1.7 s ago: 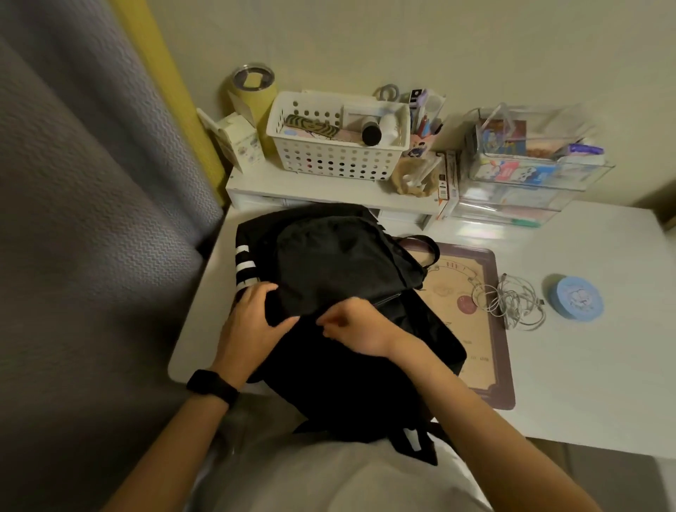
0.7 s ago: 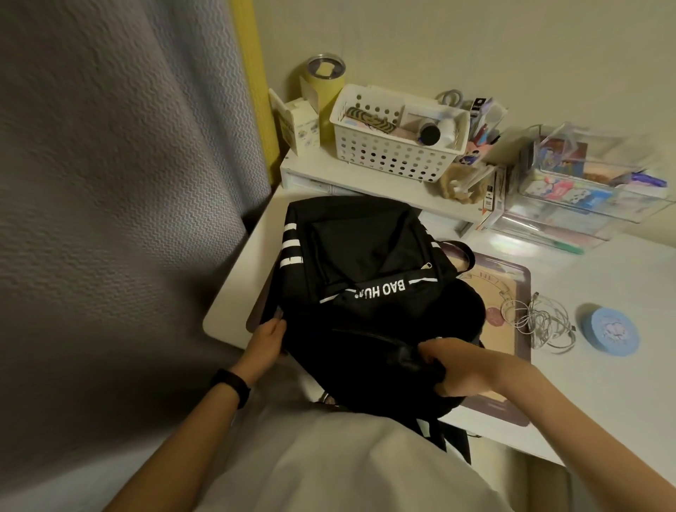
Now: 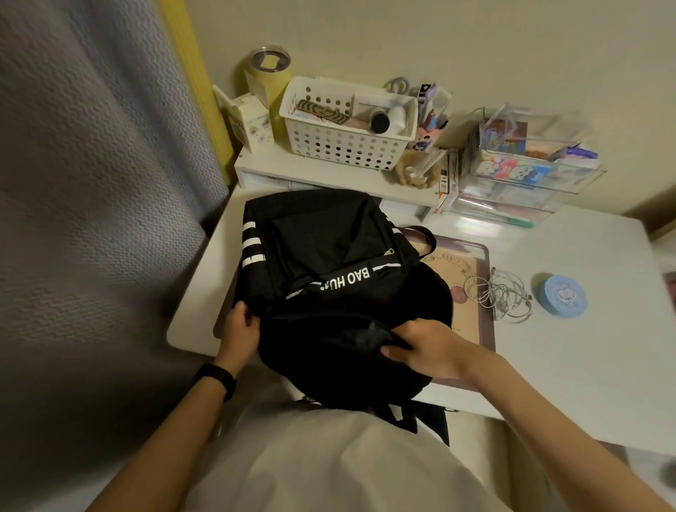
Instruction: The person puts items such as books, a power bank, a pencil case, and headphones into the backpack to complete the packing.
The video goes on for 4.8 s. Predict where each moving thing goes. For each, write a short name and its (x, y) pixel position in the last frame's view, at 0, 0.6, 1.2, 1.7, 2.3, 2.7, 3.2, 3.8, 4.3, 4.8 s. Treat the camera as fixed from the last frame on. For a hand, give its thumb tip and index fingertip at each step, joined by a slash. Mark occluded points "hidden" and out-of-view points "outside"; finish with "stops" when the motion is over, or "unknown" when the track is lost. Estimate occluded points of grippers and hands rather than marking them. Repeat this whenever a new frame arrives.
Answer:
black backpack with white lettering: (336, 288) (339, 287) (341, 285) (348, 282) (358, 278) (361, 273) (359, 273) stops
left hand: (256, 315)/(259, 311) (261, 342)/(258, 358) (329, 357)/(318, 374) (331, 354)/(333, 344) (380, 353)/(369, 329) (435, 359)/(409, 347) (428, 384)/(404, 357) (427, 368)/(413, 341) (413, 343)/(398, 325) (422, 346)/(407, 329)
right hand: (382, 346)/(388, 350) (382, 350)/(385, 361) (320, 373)/(318, 351) (345, 347)/(346, 335) (439, 338)/(448, 351) (431, 344)/(435, 357) (415, 346)/(429, 359) (444, 348)/(462, 359) (441, 336)/(457, 342) (442, 337)/(460, 335)

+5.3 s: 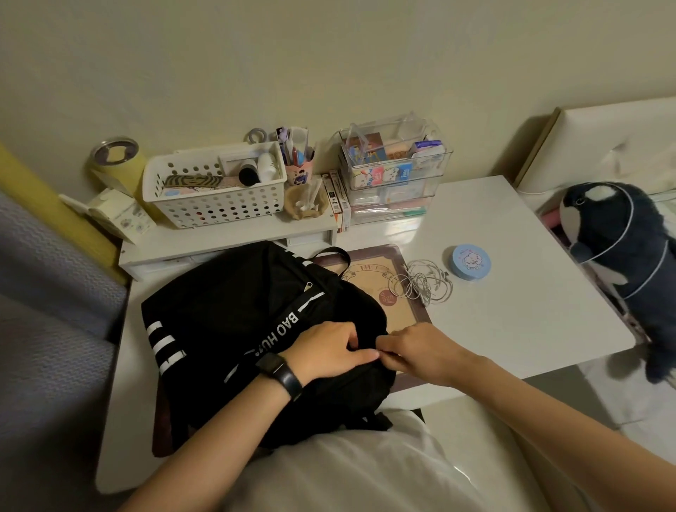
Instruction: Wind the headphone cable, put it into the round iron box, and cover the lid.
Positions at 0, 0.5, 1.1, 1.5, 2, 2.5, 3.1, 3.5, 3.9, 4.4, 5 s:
black backpack with white lettering: (264, 340) (264, 343) (264, 341) (265, 342) (266, 346) (305, 319) stops
round blue metal tin base: (467, 267) (467, 267) (467, 267) (467, 267) (467, 267) (467, 267) (460, 263) (403, 283) (402, 284) (397, 289) (396, 287)
round blue tin lid: (471, 260) (471, 260) (471, 260) (471, 260) (471, 260) (471, 260) (463, 254) (410, 281) (405, 277) (401, 283) (398, 278)
left hand: (377, 349)/(354, 345) (368, 353)/(337, 362) (388, 322)/(371, 339) (392, 345)/(388, 352) (380, 319)/(373, 329) (389, 260)/(380, 272) (402, 268)/(401, 273) (395, 256)/(419, 261) (402, 261)/(419, 262) (396, 260)/(412, 265) (391, 261)/(408, 272)
right hand: (379, 347)/(393, 353) (389, 323)/(390, 336) (385, 304)/(383, 310) (375, 298)/(371, 302) (353, 285)/(345, 290) (388, 236)/(379, 232) (450, 257)/(471, 246) (396, 280)/(413, 247) (396, 280)/(405, 248) (392, 281)/(406, 250) (393, 274)/(393, 252)

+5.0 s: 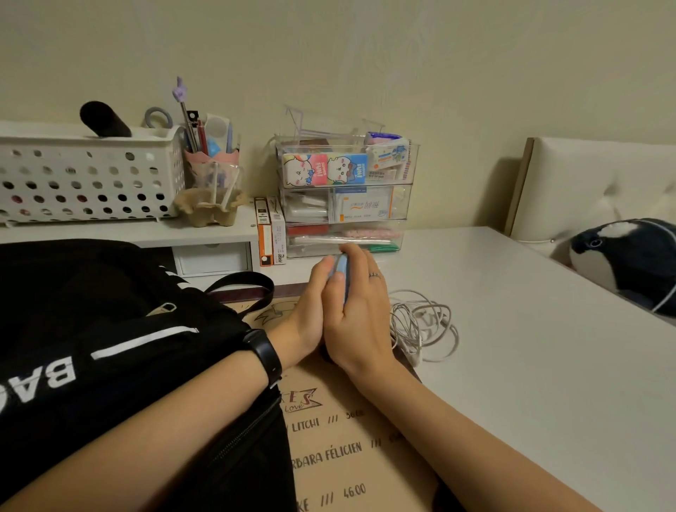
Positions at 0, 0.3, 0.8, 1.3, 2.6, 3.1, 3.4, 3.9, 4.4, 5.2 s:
round blue metal tin base: (335, 270) (348, 280) (365, 280) (311, 261) (338, 299) stops
round blue tin lid: (343, 267) (391, 249) (380, 311) (342, 280) (333, 330) stops
white wired earphones: (410, 327) (410, 327) (410, 327) (369, 318) (370, 276) (337, 220) (367, 236) (349, 265) (273, 208) (381, 224)
left hand: (337, 260)/(368, 279) (326, 251)/(370, 266) (323, 264)/(330, 267) (285, 272)/(280, 244) (356, 255)/(369, 259) (345, 219)/(360, 209) (383, 236)/(396, 236) (292, 214)/(301, 217) (209, 123)/(230, 136) (313, 153)/(349, 185)
right hand: (337, 271)/(340, 243) (388, 253)/(381, 231) (402, 266)/(380, 259) (346, 328)/(357, 311) (466, 247)/(415, 254) (437, 261)/(478, 230) (370, 269)/(361, 233) (503, 265)/(496, 249) (497, 288)/(512, 268) (407, 262)/(397, 261)

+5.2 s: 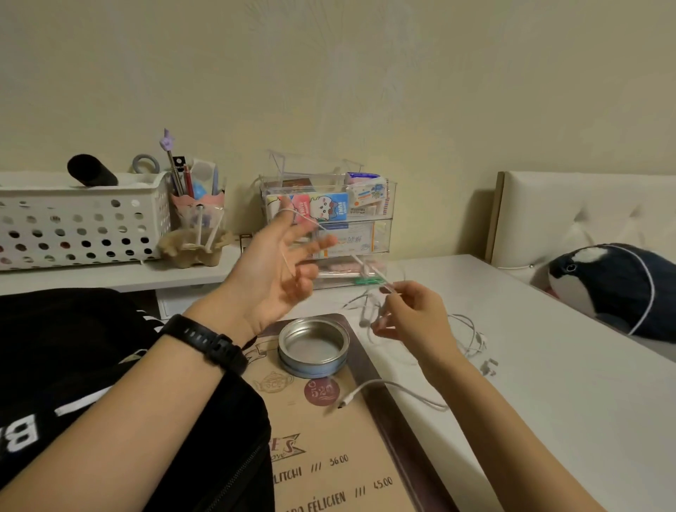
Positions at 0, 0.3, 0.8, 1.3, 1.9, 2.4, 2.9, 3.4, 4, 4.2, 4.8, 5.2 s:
white wired earphones: (354, 269) (323, 259) (390, 298) (363, 308) (341, 247) (251, 248) (261, 340) (325, 277) (324, 275) (287, 251) (258, 239) (274, 252)
left hand: (290, 202)/(327, 227) (223, 172)/(258, 181) (243, 261)/(253, 241) (344, 311)/(342, 285) (271, 221)/(274, 229) (210, 175)/(227, 167) (316, 227)/(340, 237) (318, 265)/(308, 292) (306, 254)/(260, 280) (257, 171)/(259, 185) (194, 169)/(224, 166) (216, 171)/(246, 199)
right hand: (387, 298)/(377, 297) (442, 306)/(429, 296) (418, 276)/(417, 267) (395, 279)/(381, 268) (445, 269)/(452, 253) (453, 286)/(453, 274) (372, 293)/(381, 242) (423, 267)/(417, 294) (518, 297)/(493, 299) (461, 285)/(445, 296) (396, 288)/(393, 301) (404, 281)/(415, 301)

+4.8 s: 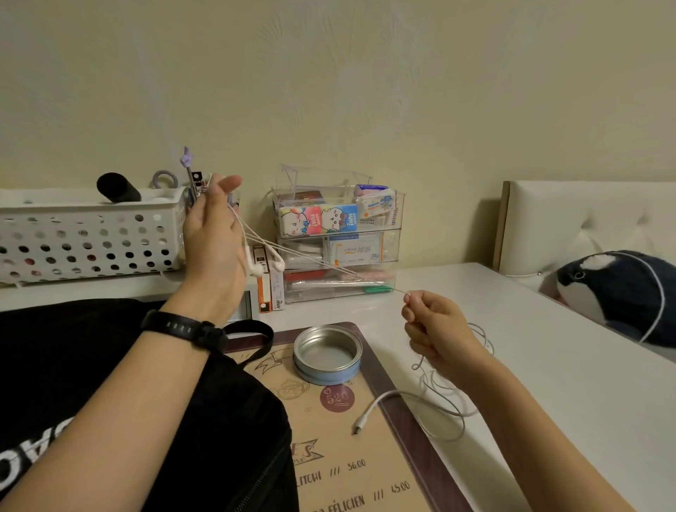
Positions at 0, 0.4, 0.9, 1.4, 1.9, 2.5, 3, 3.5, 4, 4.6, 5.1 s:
white wired earphones: (277, 251) (292, 263) (320, 313) (307, 266) (323, 308) (347, 297) (348, 295) (296, 249) (297, 260) (344, 301) (337, 289)
left hand: (218, 187)/(246, 183) (239, 188)/(267, 214) (344, 275)/(343, 312) (309, 214)/(313, 226) (319, 256)/(332, 273) (349, 248)/(354, 269) (354, 287)/(357, 313) (275, 203)/(263, 224) (272, 225)/(268, 237) (341, 258)/(335, 268) (327, 239)/(343, 253)
right hand: (408, 296)/(405, 310) (415, 290)/(427, 309) (483, 264)/(472, 279) (374, 319)/(374, 329) (348, 322)/(349, 326) (361, 320)/(362, 332) (357, 312)/(376, 324) (401, 286)/(412, 313) (507, 275)/(494, 258) (380, 316)/(391, 263) (354, 313)/(347, 332)

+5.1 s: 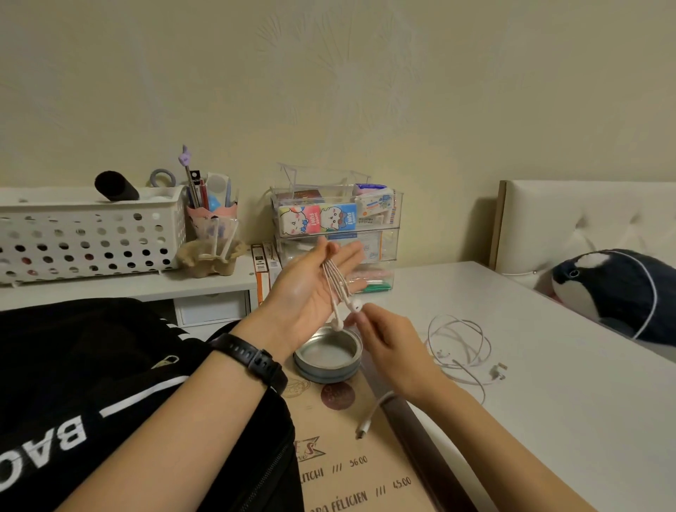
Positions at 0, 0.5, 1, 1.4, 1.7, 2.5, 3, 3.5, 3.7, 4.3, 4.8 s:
white wired earphones: (338, 287) (328, 294) (348, 305) (366, 316) (348, 295) (352, 312) (339, 302) (343, 344) (349, 344) (359, 341) (316, 340)
white charging cable: (459, 357) (459, 357) (459, 357) (459, 357) (459, 357) (459, 357) (459, 357) (459, 357) (459, 357) (459, 357) (441, 378)
left hand: (328, 238)/(344, 252) (335, 262)/(356, 275) (336, 270)/(352, 292) (379, 268)/(364, 295) (352, 252)/(364, 266) (372, 264)/(370, 297) (346, 255)/(370, 269) (371, 281)/(362, 327) (374, 283)/(356, 318) (373, 283)/(351, 304) (332, 279)/(336, 293)
right hand: (355, 311)/(348, 330) (372, 290)/(364, 315) (357, 306)/(356, 322) (378, 287)/(377, 320) (363, 317)/(369, 330) (377, 293)/(362, 314) (354, 326)/(355, 332) (364, 298)/(361, 311) (370, 296)/(355, 292) (372, 290)/(337, 312) (366, 385)/(373, 383)

